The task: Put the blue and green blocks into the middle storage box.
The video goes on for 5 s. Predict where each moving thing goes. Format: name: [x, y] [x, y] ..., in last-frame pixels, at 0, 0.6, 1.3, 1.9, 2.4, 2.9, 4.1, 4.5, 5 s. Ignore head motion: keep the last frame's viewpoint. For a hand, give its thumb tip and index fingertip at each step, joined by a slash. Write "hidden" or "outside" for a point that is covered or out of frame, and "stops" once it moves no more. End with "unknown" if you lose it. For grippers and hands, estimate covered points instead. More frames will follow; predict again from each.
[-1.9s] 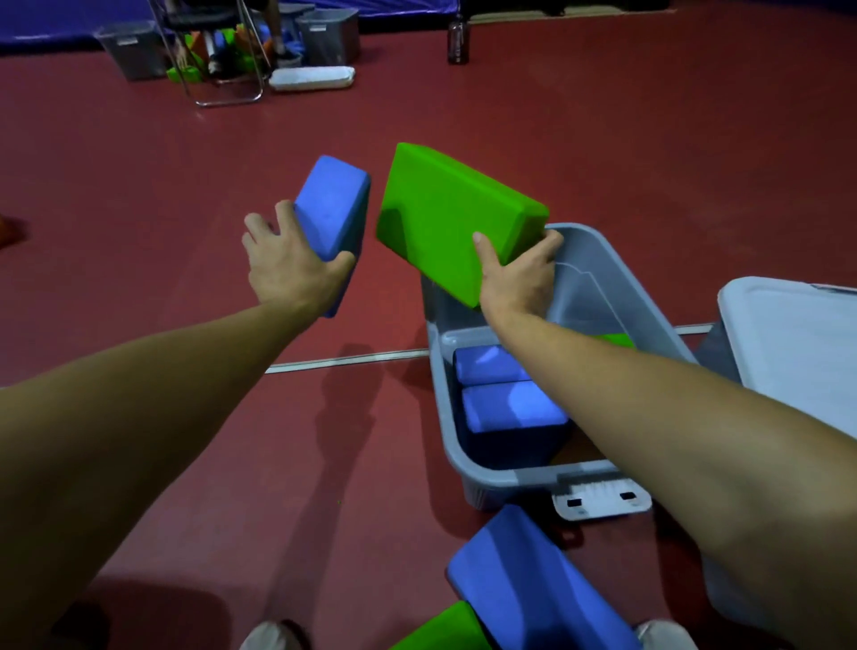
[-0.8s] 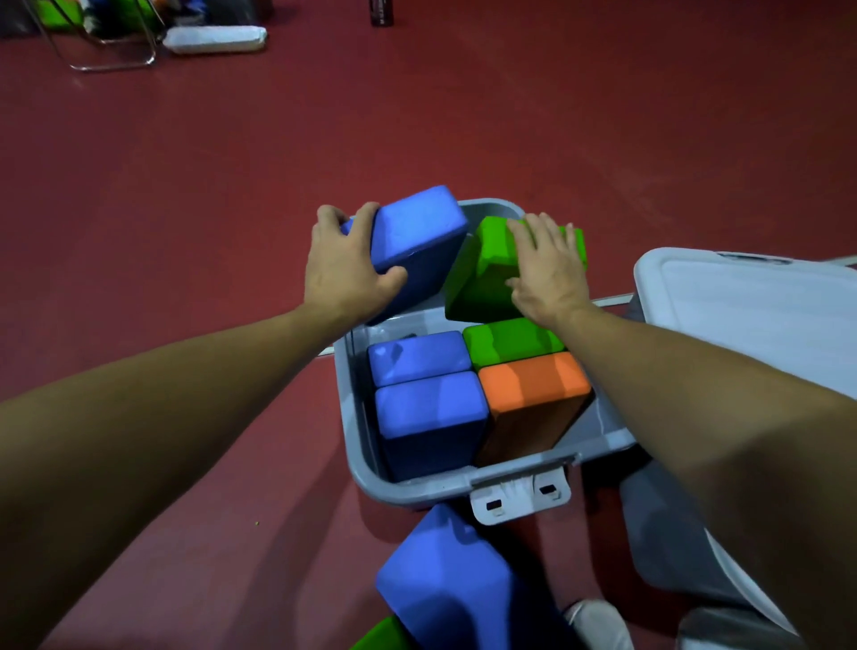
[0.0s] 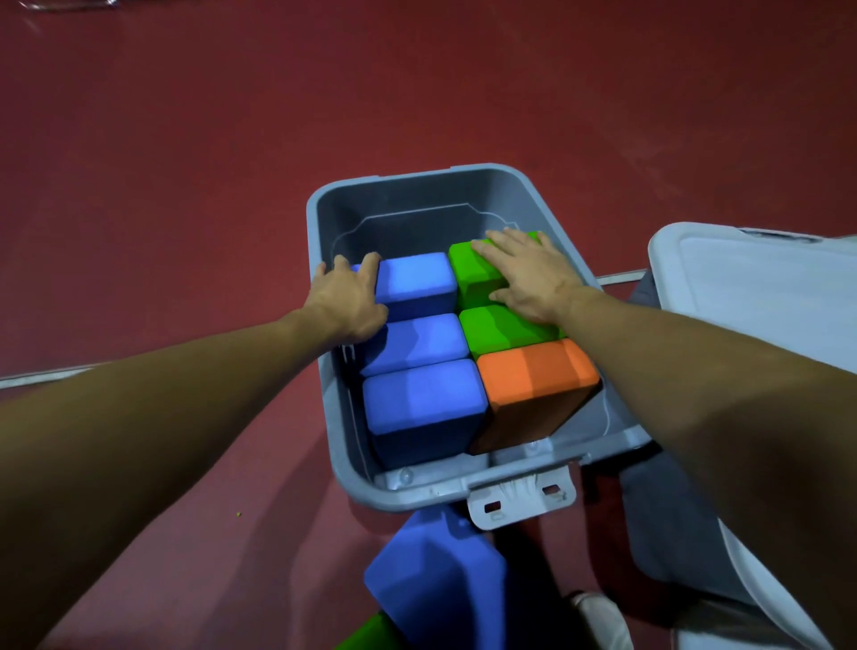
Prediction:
blue foam block: [408, 283] [408, 298] stops
green foam block: [493, 267] [489, 284] stops
blue foam block: [439, 580] [439, 580] [439, 580] [439, 580] [439, 580] [465, 617] outside outside [194, 493]
green foam block: [372, 634] [372, 634] [372, 634] [372, 634] [372, 634] outside outside [184, 475] [66, 324]
left hand: [375, 305]/[372, 262] [410, 327]/[391, 277] [397, 340]/[372, 314] [311, 601]/[280, 563] outside/[340, 610] outside/[337, 627] outside/[265, 589] [209, 490]/[169, 406] [121, 348]/outside
right hand: [492, 292]/[476, 237] [477, 307]/[469, 266] [425, 344]/[414, 311] [356, 600]/[318, 553] unknown

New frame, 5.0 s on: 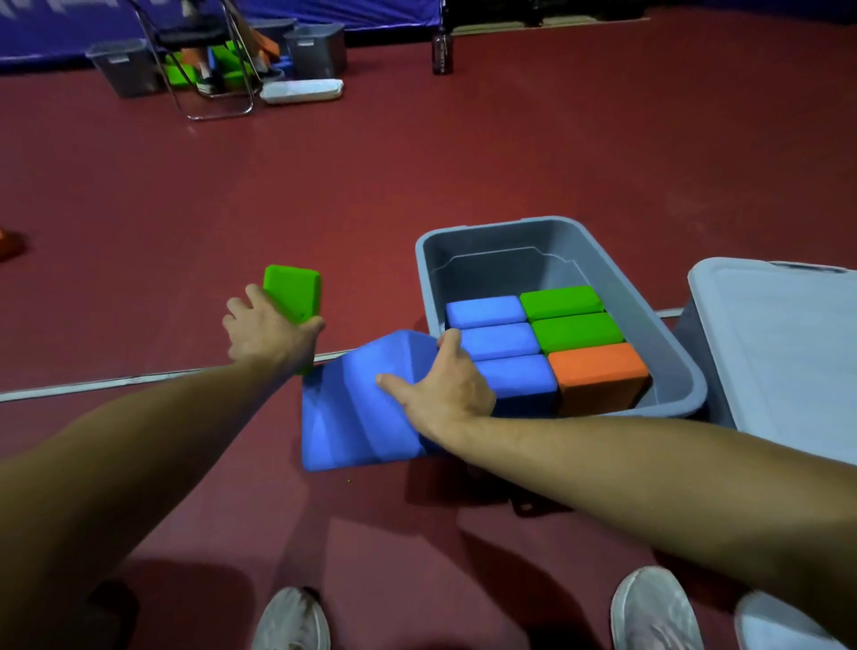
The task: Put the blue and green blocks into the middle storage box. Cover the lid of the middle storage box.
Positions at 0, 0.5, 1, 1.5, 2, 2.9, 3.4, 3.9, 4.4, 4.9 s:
blue foam block: [375, 402] [458, 247] [535, 218] [565, 248] [546, 265] [546, 282] [548, 275] stops
green foam block: [292, 306] [306, 239] [450, 198] [481, 242] [477, 274] [475, 283] [473, 286] [473, 286] hidden hidden
left hand: [322, 321]/[262, 303] [334, 277]/[277, 257] [438, 249]/[410, 194] [473, 261]/[470, 223] [478, 291]/[483, 263] [509, 302]/[491, 275] [527, 293]/[508, 262] [786, 312]/[771, 249] outside outside
right hand: [381, 375]/[443, 348] [496, 249]/[544, 278] [548, 234]/[587, 187] [576, 260]/[557, 217] [549, 276]/[522, 246] [521, 292]/[523, 272] [537, 283]/[544, 248] [773, 278]/[813, 215] outside outside

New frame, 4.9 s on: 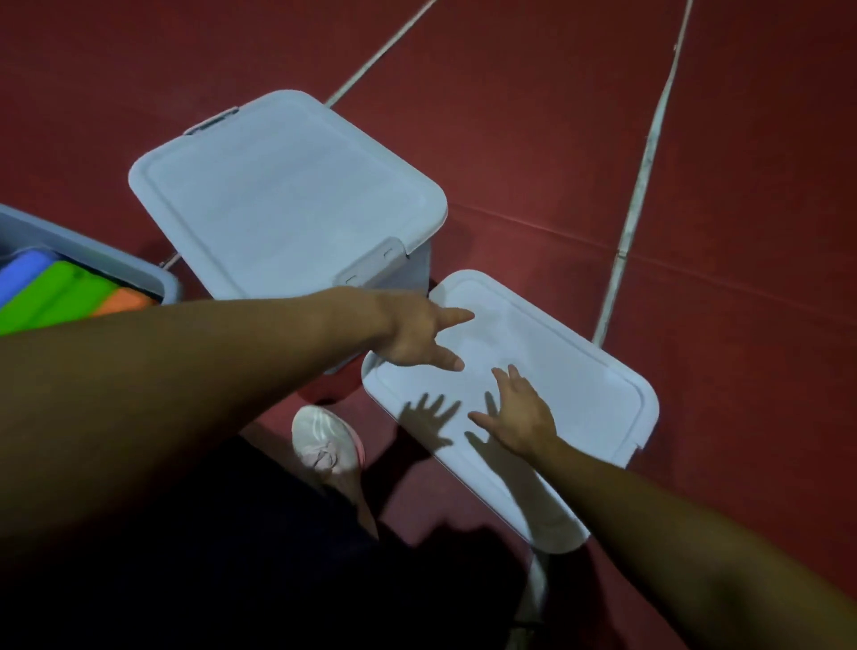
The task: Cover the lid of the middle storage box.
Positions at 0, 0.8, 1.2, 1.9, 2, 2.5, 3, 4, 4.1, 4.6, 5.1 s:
white storage box lid: [516, 405] [516, 405] [536, 376] [622, 313] [617, 284] [409, 81] outside [13, 333] [23, 334] [36, 339] [37, 342]
left hand: [468, 356]/[473, 304] [471, 376]/[475, 329] [473, 377]/[483, 327] [522, 301]/[557, 234] [522, 272]/[562, 195] [312, 127]/[350, 44] outside outside outside outside outside
right hand: [468, 411]/[497, 369] [491, 501]/[495, 477] [535, 473]/[534, 461] [589, 338]/[615, 342] [588, 313]/[618, 317] [367, 183]/[396, 155] outside [11, 401]/[12, 354] [48, 406]/[22, 360] [84, 392]/[43, 371] [146, 416]/[59, 376]

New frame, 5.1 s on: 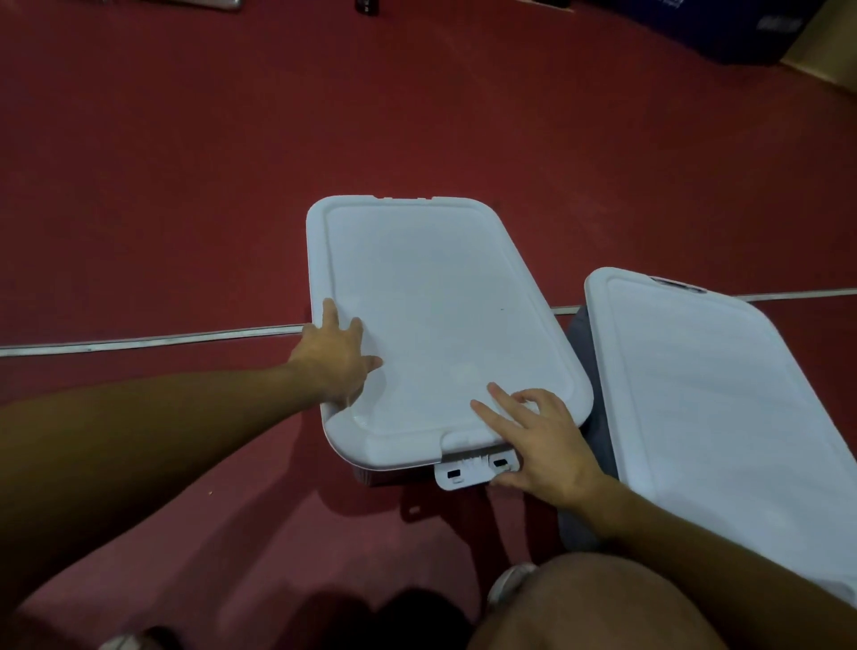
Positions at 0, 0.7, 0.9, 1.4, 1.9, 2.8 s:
left hand: [371, 362]/[364, 327] [376, 357]/[353, 321] [382, 355]/[352, 337] [388, 255]/[376, 243] [404, 233]/[385, 223] [402, 232]/[385, 216]
right hand: [490, 486]/[476, 401] [494, 426]/[497, 418] [498, 436]/[506, 418] [419, 270]/[429, 261] [391, 222]/[400, 195] [391, 219]/[404, 192]

